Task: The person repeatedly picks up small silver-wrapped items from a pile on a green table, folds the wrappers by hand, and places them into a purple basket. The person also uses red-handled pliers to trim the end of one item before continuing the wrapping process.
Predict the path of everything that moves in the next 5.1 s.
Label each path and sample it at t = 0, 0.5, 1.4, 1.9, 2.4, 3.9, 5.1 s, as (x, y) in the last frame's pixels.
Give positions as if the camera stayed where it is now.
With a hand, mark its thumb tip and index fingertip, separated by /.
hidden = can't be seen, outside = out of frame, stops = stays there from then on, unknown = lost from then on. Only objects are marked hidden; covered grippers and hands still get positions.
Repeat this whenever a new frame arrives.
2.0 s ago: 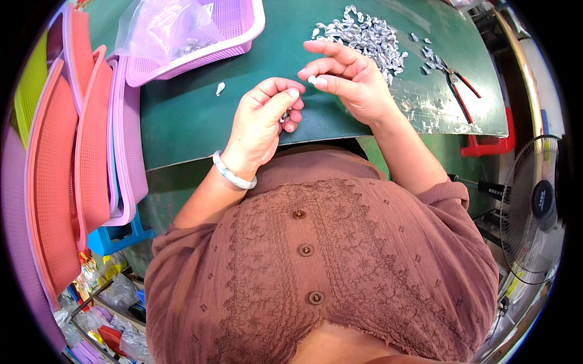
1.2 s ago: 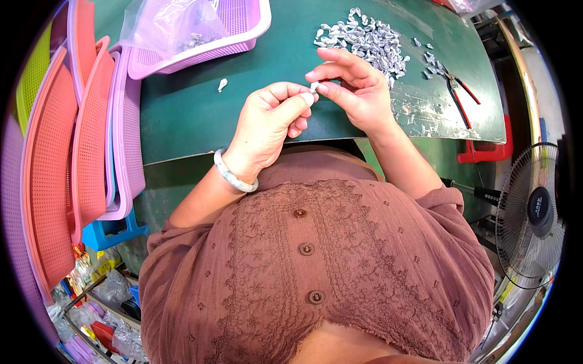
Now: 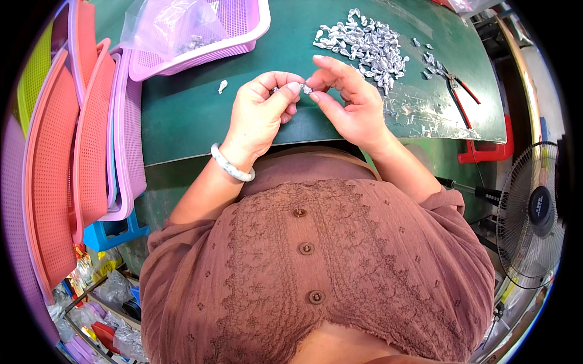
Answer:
small silver teardrop piece: (306, 89) (332, 69) (421, 41) hidden hidden hidden hidden
handful of small silver pieces: (275, 90) (280, 112) (267, 108) hidden hidden hidden hidden
left hand: (296, 84)/(301, 82) (287, 85)/(296, 84) (277, 82)/(288, 74) outside outside (323, 49)/(320, 35) (325, 43)/(320, 42)
right hand: (315, 96)/(317, 59) (340, 75)/(345, 41) (412, 38)/(414, 22) (404, 38)/(404, 26) (392, 40)/(389, 30) (339, 44)/(327, 15) (338, 49)/(330, 11)

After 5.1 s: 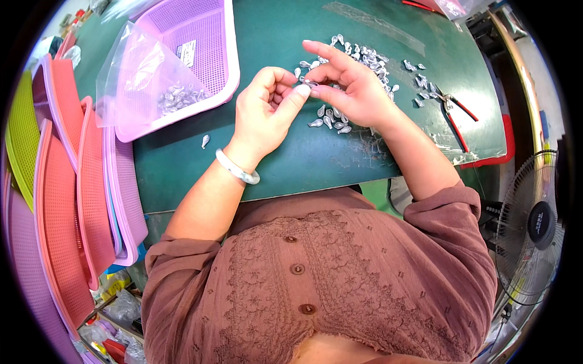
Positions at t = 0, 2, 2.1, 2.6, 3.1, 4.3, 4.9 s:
red-handled pliers: (450, 106) (450, 106) (450, 106) (450, 106) (453, 109) (279, 176) (257, 183)
small silver teardrop piece: (308, 84) (304, 86) (303, 86) (300, 80) (283, 103) (239, 148) (220, 156)
left hand: (301, 88)/(297, 86) (290, 81)/(298, 93) (289, 81)/(298, 92) (291, 85)/(296, 80) (274, 101)/(293, 94) (231, 153)/(241, 139) (215, 159)/(221, 144)
right hand: (317, 92)/(306, 48) (314, 91)/(308, 45) (313, 91)/(306, 47) (305, 95)/(294, 53) (446, 117)/(461, 89) (306, 204)/(309, 164) (287, 213)/(286, 175)

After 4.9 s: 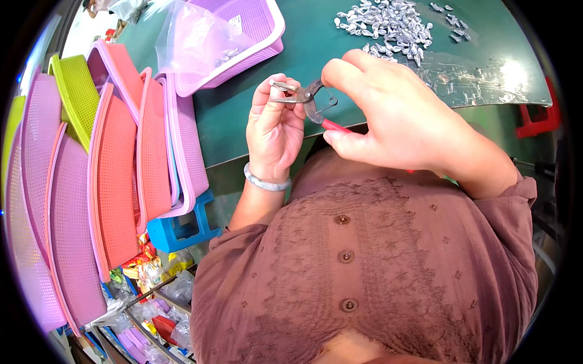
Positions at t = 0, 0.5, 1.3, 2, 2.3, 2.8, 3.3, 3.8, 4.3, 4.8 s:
red-handled pliers: (312, 97) (294, 106) (292, 108) (286, 110) (283, 109) (282, 109) (279, 108) (286, 114) (293, 112) (298, 100)
small silver teardrop piece: (276, 86) (263, 97) (262, 99) (257, 100) (249, 101) (253, 98) (254, 101) (261, 111) (268, 110) (256, 102)
left hand: (272, 90)/(276, 76) (262, 102)/(263, 88) (261, 103)/(264, 93) (256, 105)/(260, 96) (250, 105)/(254, 93) (248, 104)/(255, 91) (250, 107)/(254, 95) (257, 110)/(263, 103) (267, 110)/(274, 104) (249, 105)/(260, 95)
right hand: (345, 125)/(337, 84) (324, 133)/(324, 97) (316, 134)/(319, 99) (308, 133)/(316, 104) (309, 133)/(313, 101) (305, 132)/(315, 108) (302, 132)/(311, 109) (311, 133)/(317, 109) (323, 129)/(327, 106) (328, 117)/(324, 86)

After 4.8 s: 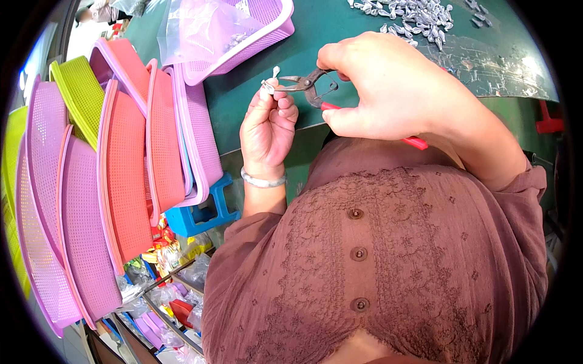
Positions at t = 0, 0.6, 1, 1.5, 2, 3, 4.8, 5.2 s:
small silver teardrop piece: (268, 87) (274, 87) (272, 87) (277, 95) (262, 90) (273, 92) (294, 89) (311, 74)
left hand: (260, 91)/(272, 80) (264, 88)/(274, 79) (266, 89)/(273, 79) (274, 95)/(279, 88) (258, 91)/(263, 84) (263, 93)/(275, 78) (286, 89)/(293, 77) (307, 78)/(307, 67)
right hand: (345, 104)/(339, 70) (333, 107)/(339, 74) (324, 109)/(334, 80) (335, 109)/(328, 80) (338, 101)/(335, 77) (343, 103)/(343, 72) unknown

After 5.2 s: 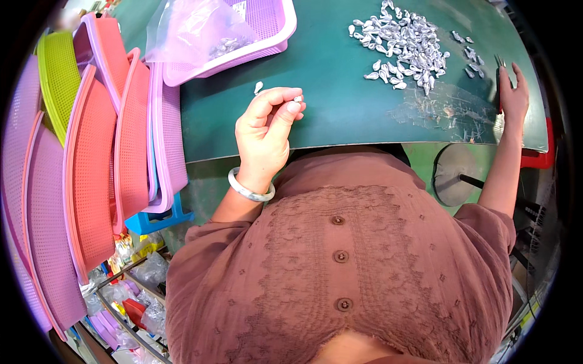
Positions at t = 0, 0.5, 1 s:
small silver teardrop piece: (298, 99) (303, 95) (324, 96)
left hand: (294, 103)/(296, 91) (302, 99)/(309, 94) (321, 96)/(334, 93)
right hand: (502, 65)/(512, 62) (409, 76)/(402, 55) (369, 86)/(357, 55)

